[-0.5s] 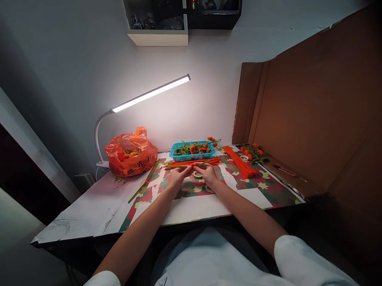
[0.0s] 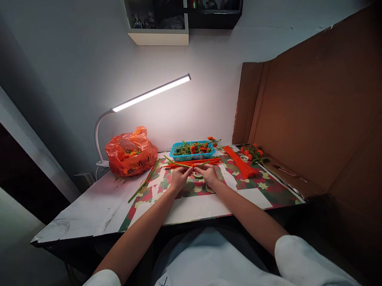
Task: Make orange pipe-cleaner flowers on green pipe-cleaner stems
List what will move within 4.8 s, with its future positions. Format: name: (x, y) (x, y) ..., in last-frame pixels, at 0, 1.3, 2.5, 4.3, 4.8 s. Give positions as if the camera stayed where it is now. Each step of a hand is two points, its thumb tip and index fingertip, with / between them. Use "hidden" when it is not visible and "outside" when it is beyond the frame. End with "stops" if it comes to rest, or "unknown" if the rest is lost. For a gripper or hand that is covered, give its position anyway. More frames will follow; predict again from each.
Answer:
left hand: (195, 169)/(193, 171) (185, 163)/(187, 163) (192, 167)/(193, 168) unknown

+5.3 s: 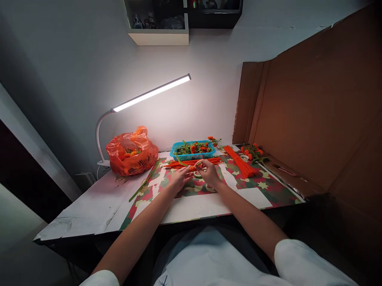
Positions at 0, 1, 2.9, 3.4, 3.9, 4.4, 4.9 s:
right hand: (195, 168)/(196, 167) (194, 170)/(193, 171) (189, 174)/(187, 175) (192, 170)/(192, 174) (190, 172)/(189, 172) (194, 170)/(194, 172) (196, 168)/(196, 173)

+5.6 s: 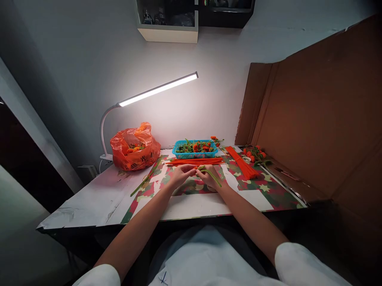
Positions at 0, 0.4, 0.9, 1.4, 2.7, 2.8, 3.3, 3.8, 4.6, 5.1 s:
left hand: (197, 170)/(197, 169) (198, 170)/(196, 166) (198, 170)/(197, 167) (198, 170)/(196, 168) (197, 169)/(195, 171) (197, 169)/(194, 172) (197, 167)/(196, 166) (202, 175)/(201, 169) stops
right hand: (197, 171)/(200, 177) (195, 165)/(194, 165) (195, 167)/(193, 167) (196, 165)/(195, 164) (195, 167)/(195, 166) (195, 167)/(195, 166) (197, 165)/(196, 165) (198, 169)/(205, 174) (199, 168)/(202, 173) (198, 166)/(200, 173)

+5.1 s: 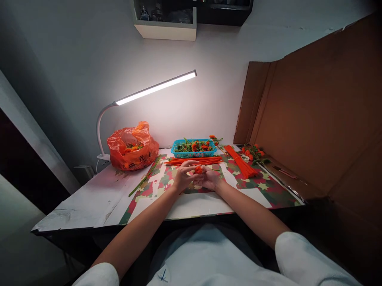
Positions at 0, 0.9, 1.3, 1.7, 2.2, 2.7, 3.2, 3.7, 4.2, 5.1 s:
left hand: (202, 174)/(202, 169) (197, 169)/(195, 170) (195, 167)/(193, 168) (196, 168)/(194, 168) (197, 169)/(197, 172) (193, 162)/(198, 172) (196, 167)/(197, 165) (195, 166)/(196, 163) (194, 166)/(195, 168) (197, 173)/(197, 168)
right hand: (197, 165)/(199, 172) (195, 167)/(197, 171) (195, 169)/(196, 171) (196, 166)/(196, 171) (196, 174)/(194, 170) (196, 167)/(197, 172) (193, 174)/(193, 174) (191, 169)/(194, 176) (192, 166)/(190, 172) (196, 166)/(193, 168)

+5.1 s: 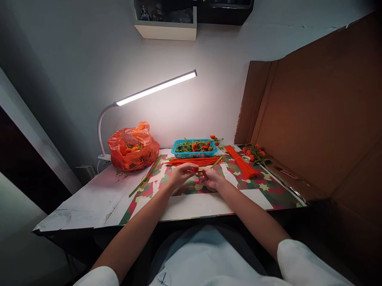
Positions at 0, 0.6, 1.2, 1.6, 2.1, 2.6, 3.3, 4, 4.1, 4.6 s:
orange pipe-cleaner flower with green stem: (200, 168) (195, 167) (196, 167) (197, 167) (195, 167) (194, 169) (193, 169) (192, 168) stops
left hand: (197, 173)/(198, 169) (195, 169)/(195, 169) (195, 170)/(194, 168) (196, 171)/(196, 170) (196, 169)/(195, 170) (195, 168)/(193, 169) (195, 169)/(195, 170) (195, 166)/(195, 166) stops

